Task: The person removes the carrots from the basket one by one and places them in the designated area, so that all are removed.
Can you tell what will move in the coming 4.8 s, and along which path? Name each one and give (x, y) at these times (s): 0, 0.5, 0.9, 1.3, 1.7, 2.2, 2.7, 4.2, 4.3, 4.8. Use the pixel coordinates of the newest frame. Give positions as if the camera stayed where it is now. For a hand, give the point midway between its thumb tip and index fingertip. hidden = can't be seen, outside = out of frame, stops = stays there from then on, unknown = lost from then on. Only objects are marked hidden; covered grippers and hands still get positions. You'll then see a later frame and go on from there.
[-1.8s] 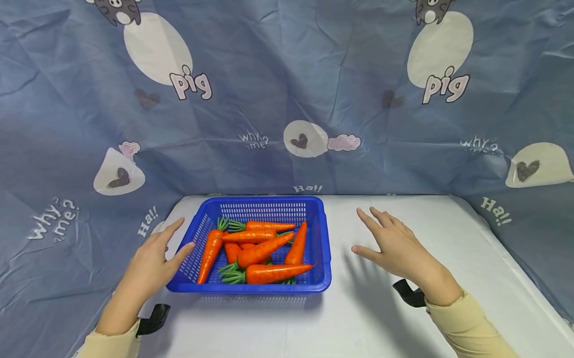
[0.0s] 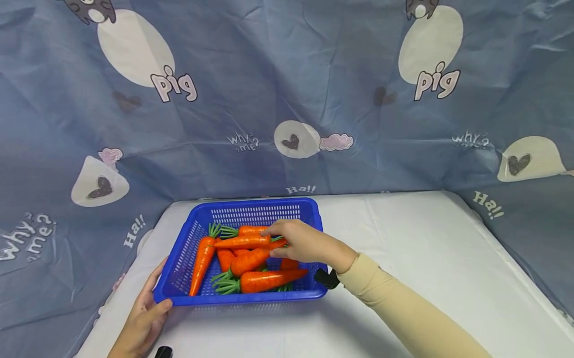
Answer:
orange toy carrot with green top: (254, 259) (254, 259) (254, 259) (252, 261) (253, 262) (254, 265) (255, 264) (277, 236) (279, 235) (288, 231)
right hand: (260, 246) (246, 252) (244, 258) (245, 256) (245, 259) (244, 265) (244, 262) (267, 227) (269, 226) (279, 222)

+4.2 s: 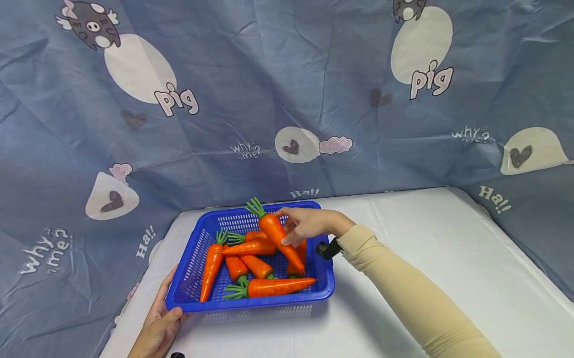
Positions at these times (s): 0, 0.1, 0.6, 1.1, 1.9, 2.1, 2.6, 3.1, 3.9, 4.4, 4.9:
orange toy carrot with green top: (281, 240) (283, 238) (291, 234) (300, 228) (311, 218) (315, 216) (327, 215) (345, 223) (362, 238) stops
right hand: (270, 231) (273, 229) (282, 226) (291, 220) (305, 209) (309, 207) (322, 208) (340, 216) (356, 231) stops

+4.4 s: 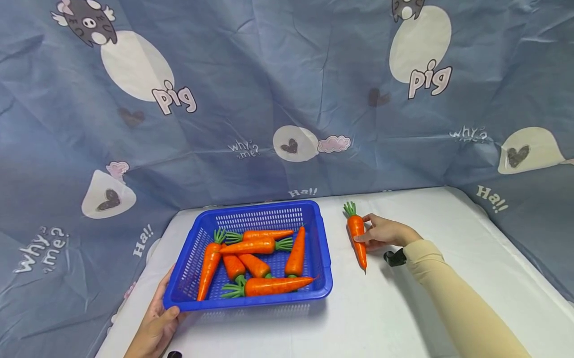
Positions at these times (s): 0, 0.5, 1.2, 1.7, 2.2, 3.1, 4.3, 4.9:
right hand: (351, 231) (350, 232) (349, 232) (349, 231) (350, 231) (355, 223) (318, 207) (286, 222)

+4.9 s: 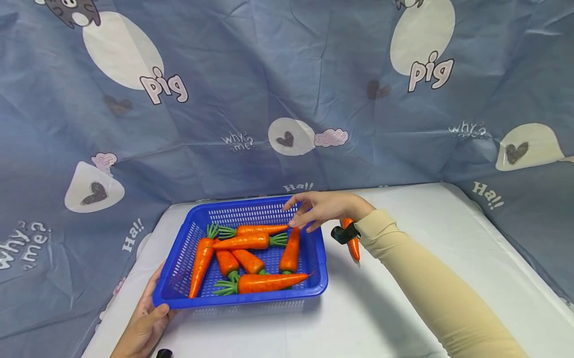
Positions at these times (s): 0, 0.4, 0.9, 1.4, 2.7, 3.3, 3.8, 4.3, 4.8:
orange toy carrot with green top: (268, 282) (268, 282) (268, 282) (268, 282) (267, 282) (266, 282) (264, 274) (263, 267) (261, 253)
right hand: (282, 218) (264, 232) (254, 252) (252, 270) (256, 282) (256, 281) (254, 271) (253, 263) (254, 250)

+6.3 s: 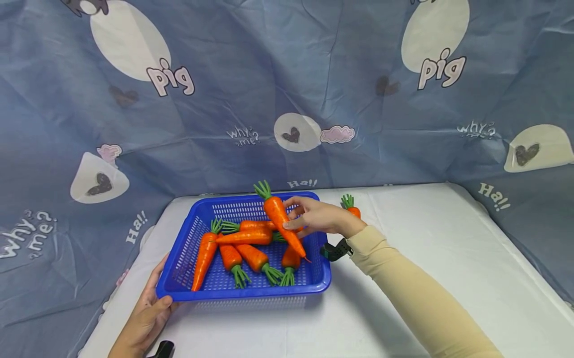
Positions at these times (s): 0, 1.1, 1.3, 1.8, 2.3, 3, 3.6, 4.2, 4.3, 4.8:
orange toy carrot with green top: (283, 224) (304, 210) (309, 207) (325, 207) (349, 208) (369, 217) (376, 227) (375, 231) stops
right hand: (276, 218) (298, 205) (303, 201) (320, 202) (343, 204) (363, 211) (369, 221) (370, 227) stops

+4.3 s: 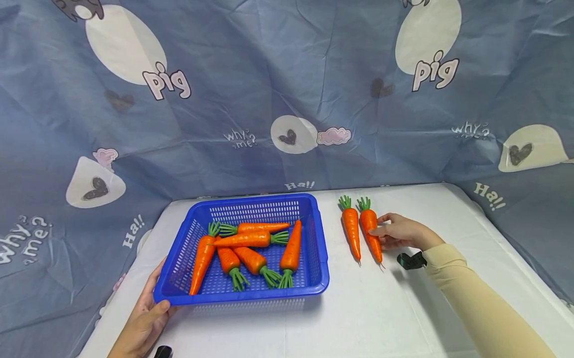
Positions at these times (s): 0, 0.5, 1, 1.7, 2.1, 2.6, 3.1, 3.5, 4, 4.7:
right hand: (367, 228) (368, 228) (364, 228) (366, 223) (368, 215) (352, 207) (331, 205) (311, 207) (293, 214) (287, 220)

